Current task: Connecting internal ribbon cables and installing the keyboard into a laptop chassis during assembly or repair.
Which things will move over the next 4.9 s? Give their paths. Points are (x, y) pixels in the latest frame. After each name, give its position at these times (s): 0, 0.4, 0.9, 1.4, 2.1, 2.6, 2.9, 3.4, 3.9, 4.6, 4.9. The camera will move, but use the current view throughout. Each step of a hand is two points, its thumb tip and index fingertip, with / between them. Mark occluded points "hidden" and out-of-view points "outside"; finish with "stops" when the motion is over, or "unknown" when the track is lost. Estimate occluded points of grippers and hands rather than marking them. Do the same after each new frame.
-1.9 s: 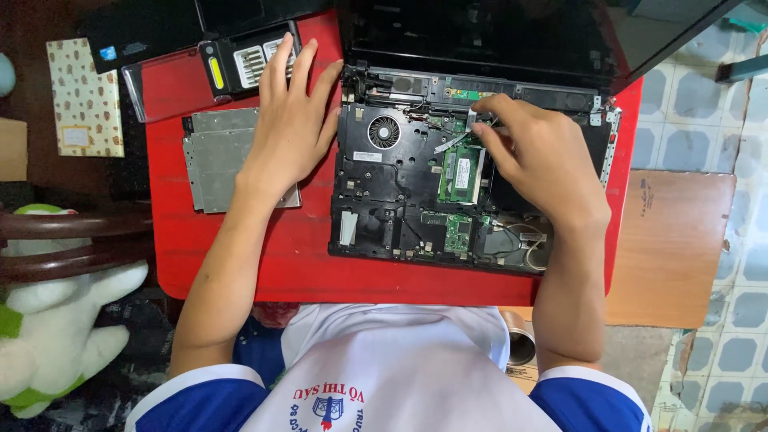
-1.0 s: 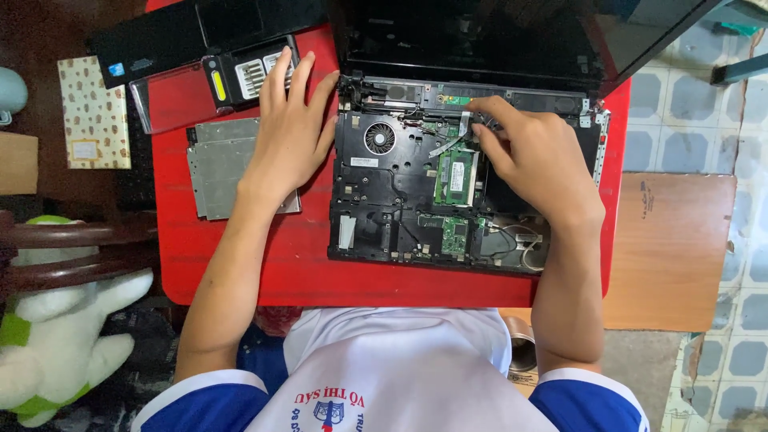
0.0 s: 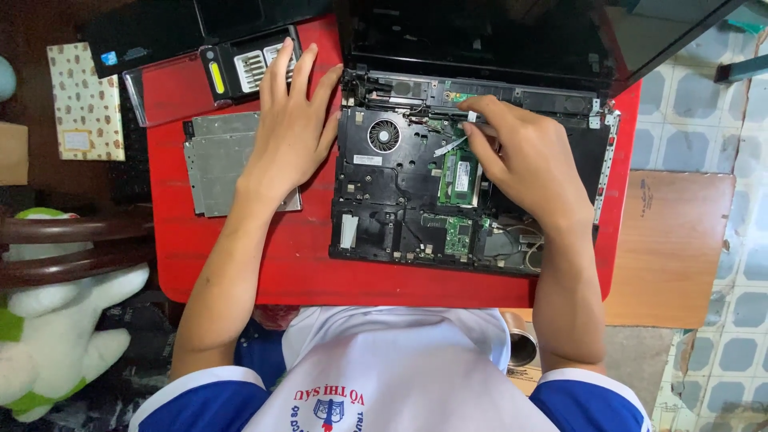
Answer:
small silver-white screwdriver: (479, 119) (468, 117) (476, 130) (471, 116) (461, 123) (462, 126) (465, 125) (469, 124) (473, 123) (471, 118) (459, 117)
right hand: (470, 126)/(464, 108) (462, 127)/(456, 107) (460, 121)/(461, 107) (456, 113)/(465, 120) (460, 129)/(449, 87) (461, 131)/(447, 98) (451, 123)/(448, 116) (452, 122)/(456, 120) (461, 126)/(455, 85) (465, 131)/(451, 94) (457, 125)/(452, 110)

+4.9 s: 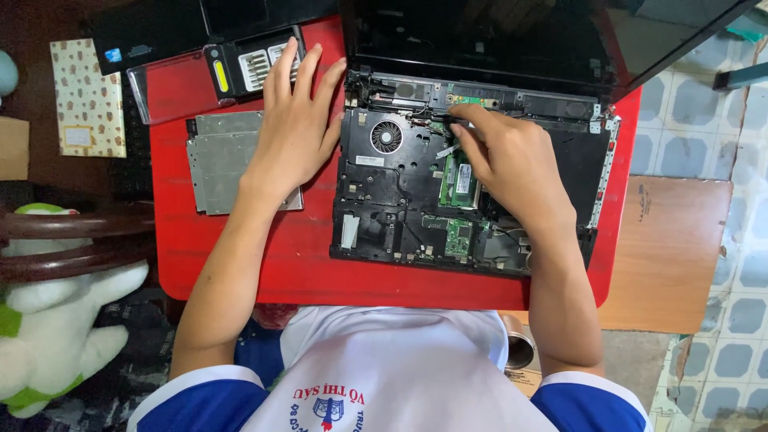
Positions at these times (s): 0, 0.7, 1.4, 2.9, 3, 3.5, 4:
small silver-white screwdriver: (461, 120) (479, 117) (491, 114) (499, 111) (495, 107) (480, 111) (478, 108)
right hand: (458, 128)/(454, 113) (467, 121)/(466, 100) (477, 109)/(472, 93) (482, 109)/(476, 92) (479, 103)/(476, 92) (466, 107)/(466, 106) (472, 105)/(468, 106)

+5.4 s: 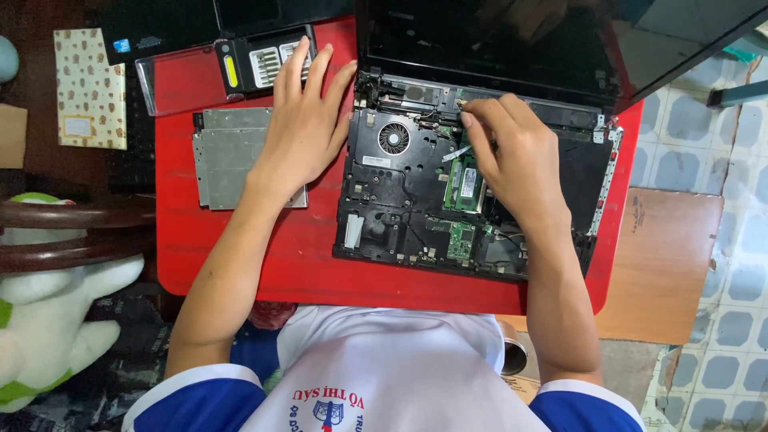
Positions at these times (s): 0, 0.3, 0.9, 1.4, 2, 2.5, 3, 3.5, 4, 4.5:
small silver-white screwdriver: hidden hidden (485, 117) (536, 116) (527, 104) (526, 105) (526, 112) (524, 115) (525, 107) (526, 107)
right hand: (468, 116)/(468, 112) (471, 115)/(469, 109) (470, 113)/(472, 99) (538, 94)/(526, 87) (516, 103)/(513, 87) (513, 104)/(513, 99) (517, 111)/(516, 79) (517, 117)/(518, 74) (512, 101)/(513, 102) (512, 102)/(511, 99)

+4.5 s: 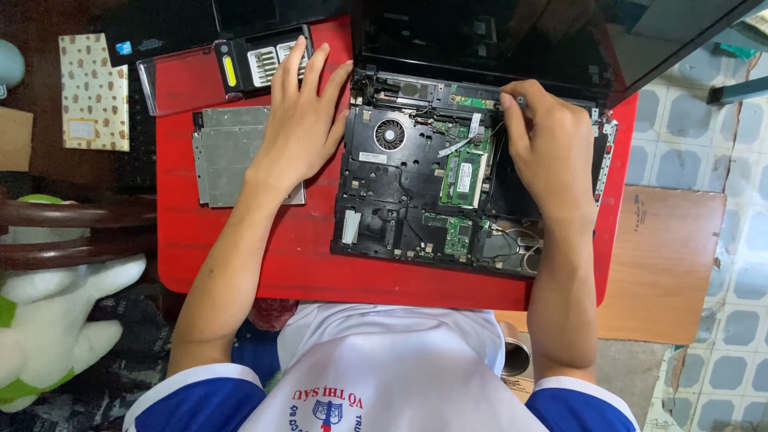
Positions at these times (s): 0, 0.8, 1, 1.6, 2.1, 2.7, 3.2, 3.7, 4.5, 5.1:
right hand: (506, 97)/(505, 95) (509, 93)/(509, 78) (510, 95)/(507, 81) (511, 104)/(505, 77) (510, 110)/(504, 76) (496, 102)/(503, 85) (498, 104)/(501, 88) (496, 104)/(499, 88) (508, 102)/(504, 89) (506, 102)/(502, 95)

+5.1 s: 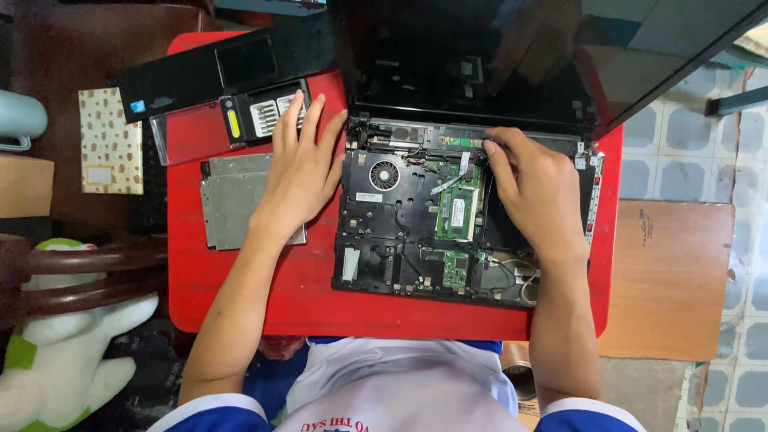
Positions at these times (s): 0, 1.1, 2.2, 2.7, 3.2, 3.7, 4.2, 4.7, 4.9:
small silver-white screwdriver: (500, 146) (519, 153) (473, 152) (470, 151) (465, 166) (462, 168) (463, 163) (570, 144) (551, 145)
left hand: (341, 152)/(343, 115) (345, 154)/(345, 117) (346, 155)/(346, 116) (344, 152)/(345, 112) (375, 166)/(393, 141) (377, 167)/(396, 144) (383, 171)/(400, 144) (377, 169)/(390, 138) (379, 168)/(392, 138)
right hand: (491, 145)/(487, 138) (499, 140)/(500, 124) (466, 150)/(462, 138) (462, 153)/(454, 133) (455, 166)/(450, 143) (456, 165)/(442, 148) (455, 159)/(445, 135) (557, 127)/(560, 115) (538, 131)/(539, 117)

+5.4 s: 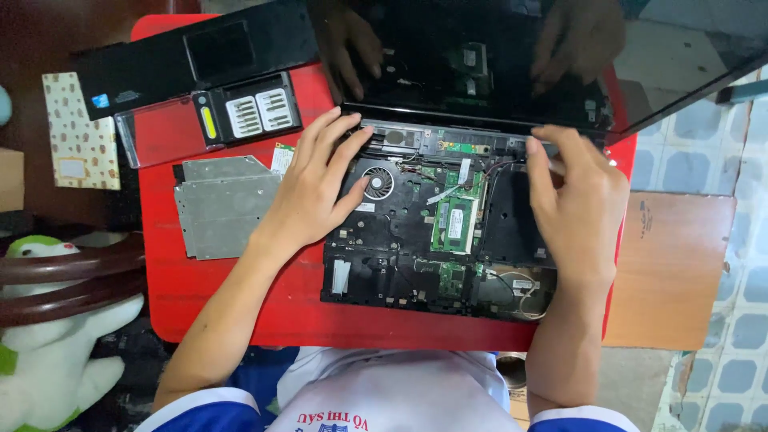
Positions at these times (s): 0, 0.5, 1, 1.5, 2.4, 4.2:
small silver-white screwdriver: (548, 151) (551, 149) (553, 161) (550, 163) (566, 163) (559, 180)
left hand: (369, 173)/(368, 128) (356, 158)/(360, 129) (280, 146)/(276, 107) (185, 227)/(132, 197) (173, 224)/(130, 198) (137, 182)/(104, 168)
right hand: (535, 142)/(532, 140) (537, 144)/(538, 137) (541, 155)/(542, 125) (543, 161)/(540, 122) (568, 138)/(556, 132) (566, 163)/(549, 154)

